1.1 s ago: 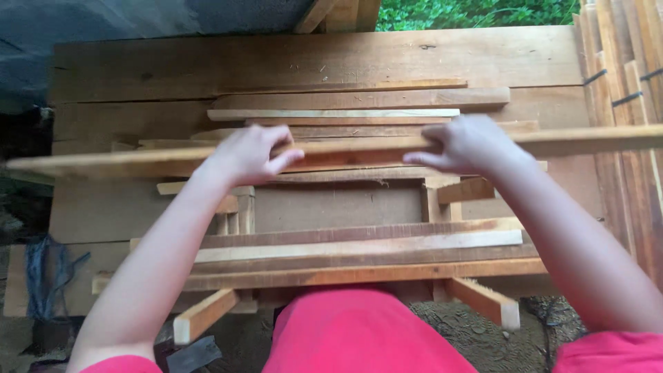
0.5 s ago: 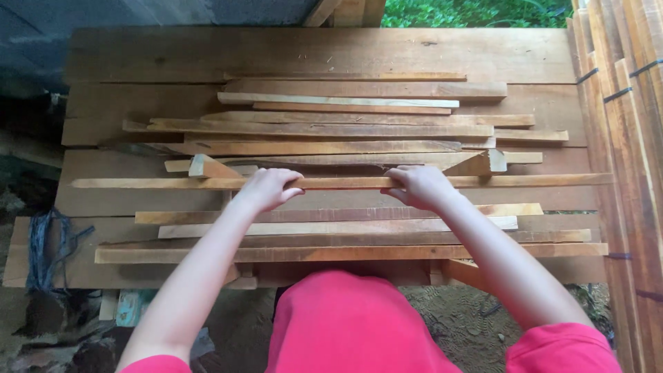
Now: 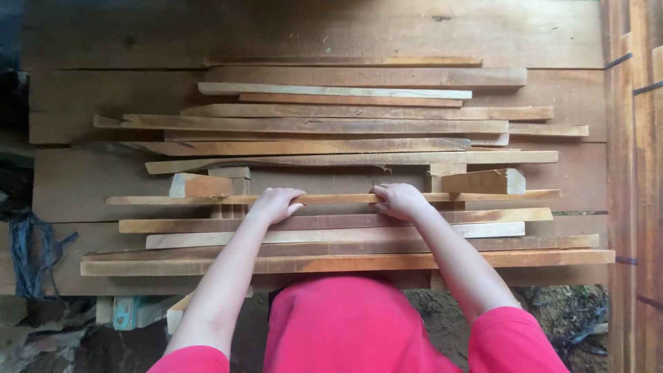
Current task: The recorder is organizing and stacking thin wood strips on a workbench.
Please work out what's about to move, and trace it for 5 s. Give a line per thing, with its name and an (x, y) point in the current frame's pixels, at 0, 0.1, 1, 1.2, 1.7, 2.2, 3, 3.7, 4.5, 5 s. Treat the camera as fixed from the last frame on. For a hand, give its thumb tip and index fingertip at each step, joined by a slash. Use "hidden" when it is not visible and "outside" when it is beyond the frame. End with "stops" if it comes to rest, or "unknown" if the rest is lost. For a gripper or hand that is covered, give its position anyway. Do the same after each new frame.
long thin tapered wood strip: (337, 198) (337, 198) (337, 212) (339, 217) (339, 225) (341, 233) (338, 252) stops
left hand: (300, 206)/(303, 195) (302, 205)/(302, 193) (307, 218)/(298, 204) (307, 223)/(298, 208) (308, 232)/(301, 217) (310, 242)/(300, 224) (316, 250)/(306, 240) (316, 262)/(302, 244) (316, 261)/(310, 238) (316, 262)/(308, 241)
right hand: (376, 208)/(381, 198) (376, 207)/(379, 195) (362, 217)/(372, 203) (361, 225)/(371, 207) (361, 235)/(372, 218) (362, 243)/(372, 225) (359, 258)/(370, 238) (361, 259)/(368, 245) (354, 260)/(356, 243) (344, 268)/(346, 245)

